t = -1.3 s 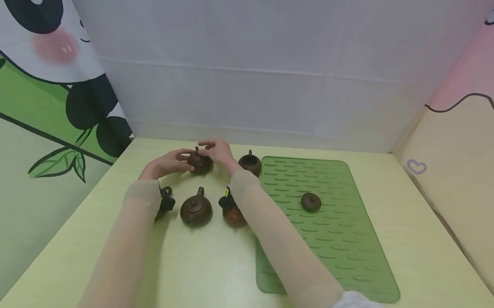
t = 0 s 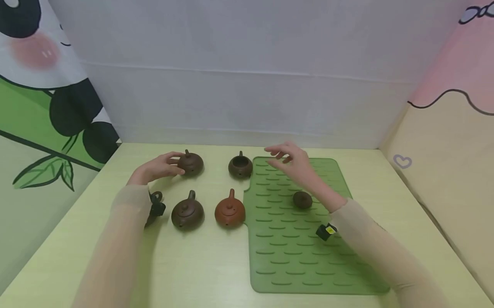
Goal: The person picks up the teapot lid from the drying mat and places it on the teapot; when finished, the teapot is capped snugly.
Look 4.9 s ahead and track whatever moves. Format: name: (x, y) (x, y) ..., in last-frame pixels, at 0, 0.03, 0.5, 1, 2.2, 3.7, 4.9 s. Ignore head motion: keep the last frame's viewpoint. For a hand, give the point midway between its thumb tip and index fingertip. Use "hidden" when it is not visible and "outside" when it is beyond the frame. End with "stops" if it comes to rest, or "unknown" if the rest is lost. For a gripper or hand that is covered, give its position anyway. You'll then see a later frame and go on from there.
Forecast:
dark brown teapot lid: (303, 200) (303, 200) (303, 200) (301, 200) (301, 200) (284, 177) (248, 148)
left hand: (179, 163) (179, 163) (179, 163) (180, 163) (227, 148) (228, 163) (227, 163)
right hand: (259, 155) (261, 157) (287, 180) (295, 197) (295, 197) (279, 174) (243, 145)

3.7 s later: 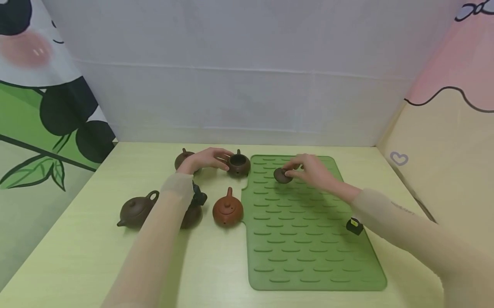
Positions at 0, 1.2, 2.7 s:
dark brown teapot lid: (283, 175) (246, 147) (239, 159)
right hand: (277, 172) (241, 143) (231, 156)

